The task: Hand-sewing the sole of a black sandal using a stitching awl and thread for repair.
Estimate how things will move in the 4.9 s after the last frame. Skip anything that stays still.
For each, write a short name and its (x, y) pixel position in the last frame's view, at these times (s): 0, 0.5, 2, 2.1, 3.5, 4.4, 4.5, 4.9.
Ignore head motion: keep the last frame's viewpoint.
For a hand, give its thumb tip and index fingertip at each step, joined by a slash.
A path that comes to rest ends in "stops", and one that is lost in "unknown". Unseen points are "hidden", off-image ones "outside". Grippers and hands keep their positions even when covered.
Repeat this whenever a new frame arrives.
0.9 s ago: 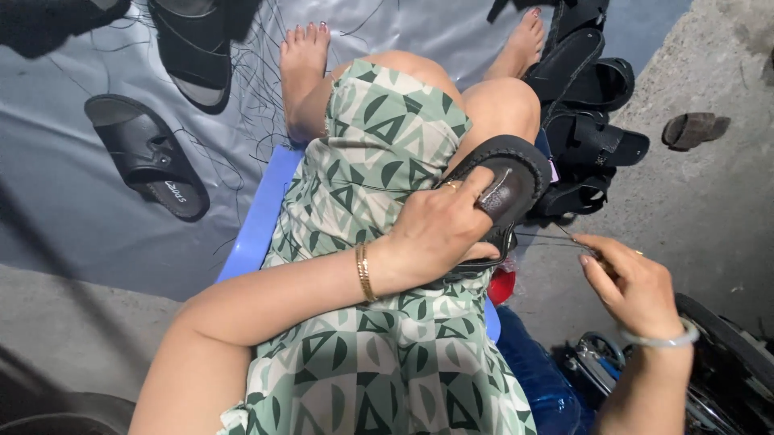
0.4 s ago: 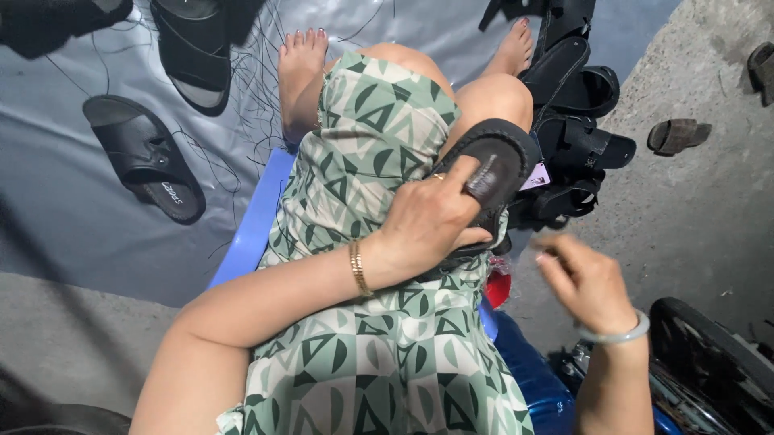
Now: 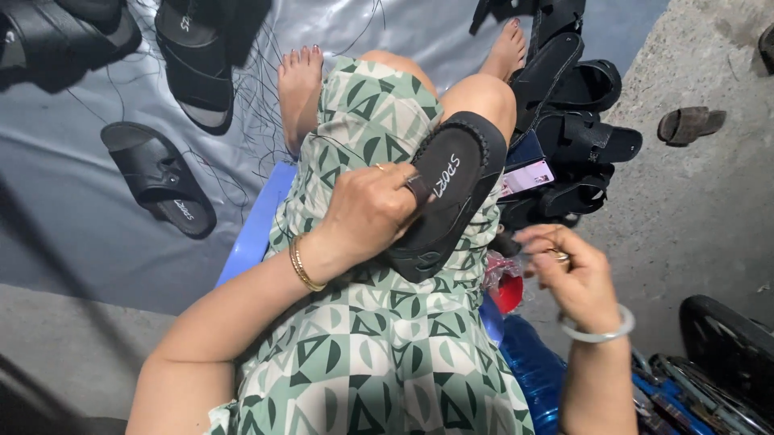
black SPORT sandal with stitched edge: (445, 197) (444, 196) (444, 196) (444, 196) (456, 195) (465, 199) (465, 197) (459, 198)
wooden-handled stitching awl: (556, 256) (523, 251) (610, 216) (600, 217) (498, 227) (524, 234) (527, 234) (538, 237)
black sewing thread: (489, 228) (446, 202) (530, 187) (524, 188) (472, 207) (480, 216) (481, 217) (484, 222)
left hand: (426, 195)/(393, 208) (389, 160)/(374, 166) (320, 33)/(311, 20) (385, 124)/(377, 119) (453, 186)/(449, 185) (482, 235)/(458, 187) (480, 233)/(439, 201) (433, 201)/(408, 201)
right hand: (531, 255)/(525, 251) (491, 240)/(497, 234) (591, 215)/(598, 201) (535, 241)/(537, 208) (483, 234)/(489, 203) (553, 248)/(531, 200) (585, 252)/(581, 196) (514, 240)/(515, 228)

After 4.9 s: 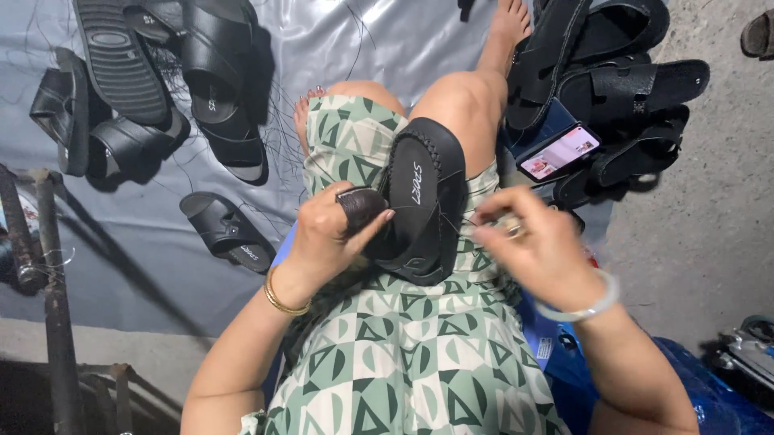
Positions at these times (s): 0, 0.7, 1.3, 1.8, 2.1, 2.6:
wooden-handled stitching awl: (509, 225) (727, 199) (669, 168) (484, 225) (484, 223) (479, 209)
black sewing thread: (445, 220) (578, 189) (527, 186) (408, 198) (408, 197) hidden
left hand: (387, 211)/(364, 216) (274, 127)/(279, 147) (272, 128)/(265, 116) (436, 240)/(385, 239) (436, 239)/(386, 240) (442, 231)/(419, 243)
right hand: (482, 233)/(484, 219) outside (636, 170)/(653, 139) (491, 238)/(461, 208) (497, 234)/(463, 204) (492, 218)/(460, 200)

